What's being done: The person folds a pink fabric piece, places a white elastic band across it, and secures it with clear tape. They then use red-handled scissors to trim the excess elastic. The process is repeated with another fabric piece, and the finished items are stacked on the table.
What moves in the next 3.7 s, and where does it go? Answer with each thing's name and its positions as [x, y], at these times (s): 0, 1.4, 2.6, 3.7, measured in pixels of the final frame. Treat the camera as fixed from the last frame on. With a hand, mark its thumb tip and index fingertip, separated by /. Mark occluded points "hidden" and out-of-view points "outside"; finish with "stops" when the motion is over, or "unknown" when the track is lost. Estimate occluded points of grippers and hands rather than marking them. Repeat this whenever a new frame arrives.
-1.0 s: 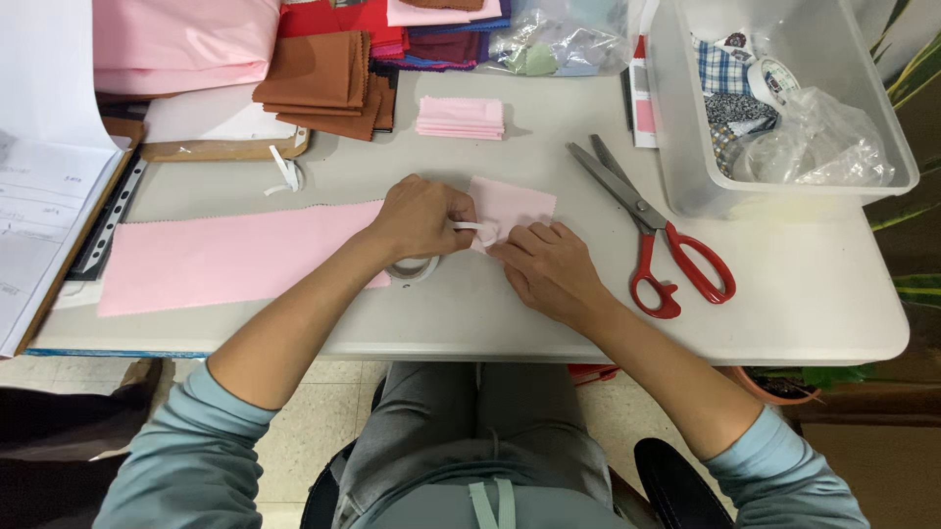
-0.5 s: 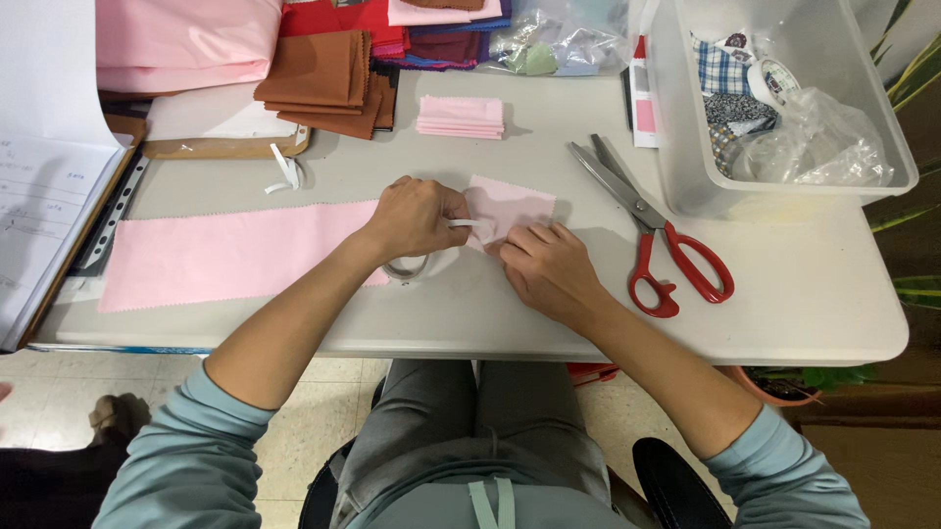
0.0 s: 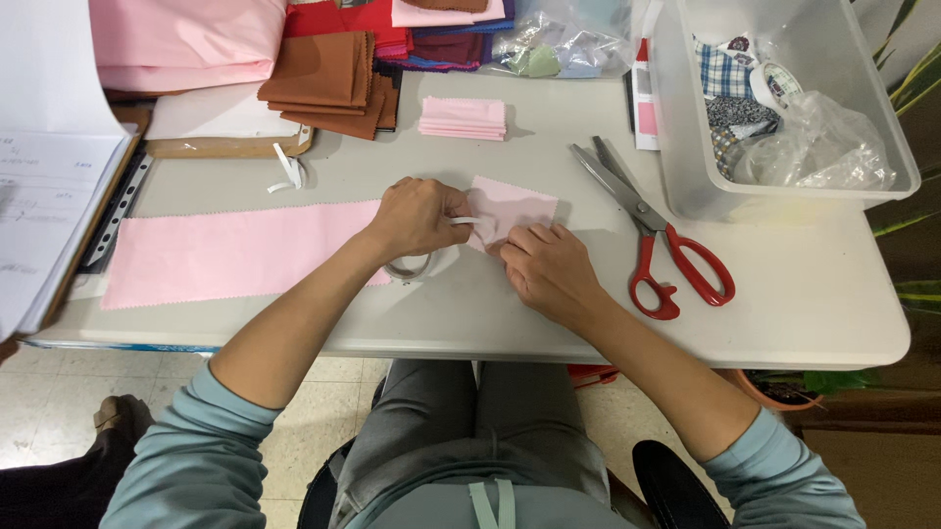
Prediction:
white tape roll: [410, 257] [398, 199] hidden [380, 212]
left hand: [465, 228]/[462, 226] [421, 178]/[397, 151] [412, 176]/[410, 163] [470, 260]/[478, 255]
right hand: [511, 256]/[510, 262] [497, 263]/[495, 251] [498, 262]/[495, 250] [516, 269]/[505, 260]

